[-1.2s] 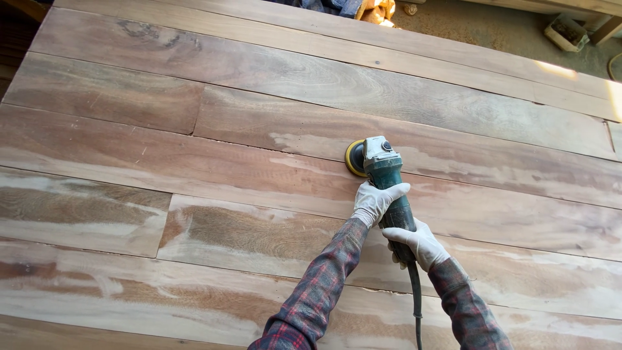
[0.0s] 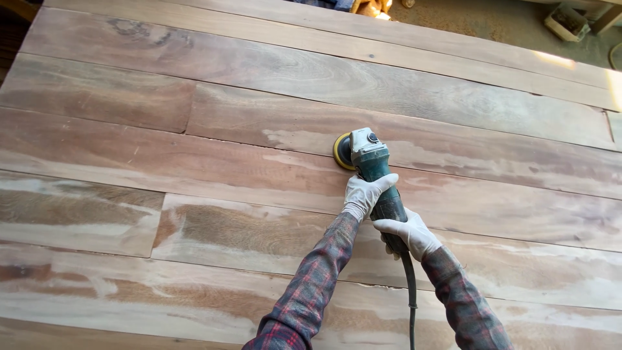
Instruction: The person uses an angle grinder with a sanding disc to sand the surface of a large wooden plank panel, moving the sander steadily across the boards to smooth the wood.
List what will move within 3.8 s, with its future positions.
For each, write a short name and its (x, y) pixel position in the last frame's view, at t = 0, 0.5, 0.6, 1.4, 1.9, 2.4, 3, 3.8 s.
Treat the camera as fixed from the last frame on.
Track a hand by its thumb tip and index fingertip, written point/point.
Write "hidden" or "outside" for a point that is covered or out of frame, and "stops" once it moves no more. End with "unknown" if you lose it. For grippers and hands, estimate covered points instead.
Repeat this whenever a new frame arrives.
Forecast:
teal angle grinder with yellow sanding disc: (376, 177) (442, 189) (450, 190) (406, 187) (421, 181) (417, 182) (390, 178) (349, 176)
left hand: (395, 178)/(383, 176) (464, 192)/(446, 187) (472, 195)/(452, 191) (427, 190)/(413, 184) (439, 186)/(422, 184) (436, 188)/(421, 185) (408, 180)/(395, 177) (370, 177)/(360, 174)
right hand: (377, 223)/(381, 222) (442, 234)/(442, 235) (450, 236)/(449, 236) (408, 233)/(409, 231) (416, 228)/(417, 227) (417, 229)/(416, 226) (389, 224)/(391, 224) (354, 223)/(360, 220)

